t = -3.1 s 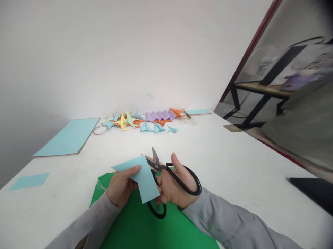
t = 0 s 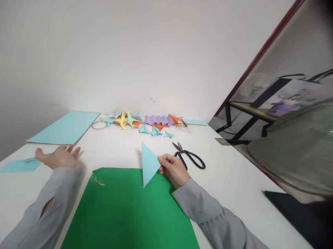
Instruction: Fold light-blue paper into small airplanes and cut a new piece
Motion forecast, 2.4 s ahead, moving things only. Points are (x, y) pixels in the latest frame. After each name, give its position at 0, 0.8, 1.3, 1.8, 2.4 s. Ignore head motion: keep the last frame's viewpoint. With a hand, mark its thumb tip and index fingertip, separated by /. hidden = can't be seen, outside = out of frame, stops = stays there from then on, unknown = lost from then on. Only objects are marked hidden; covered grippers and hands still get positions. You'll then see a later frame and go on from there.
light-blue folded paper triangle: (149, 164) (142, 168) stops
light-blue paper offcut strip: (29, 164) (47, 158) stops
left hand: (74, 142)/(71, 138) (148, 178)/(140, 153) (153, 183)/(147, 160) (151, 180)/(148, 163) (155, 186)/(151, 161)
right hand: (158, 157)/(159, 162) (150, 164)/(151, 169) (153, 162)/(152, 175) (153, 162)/(150, 175) (150, 166)/(150, 177)

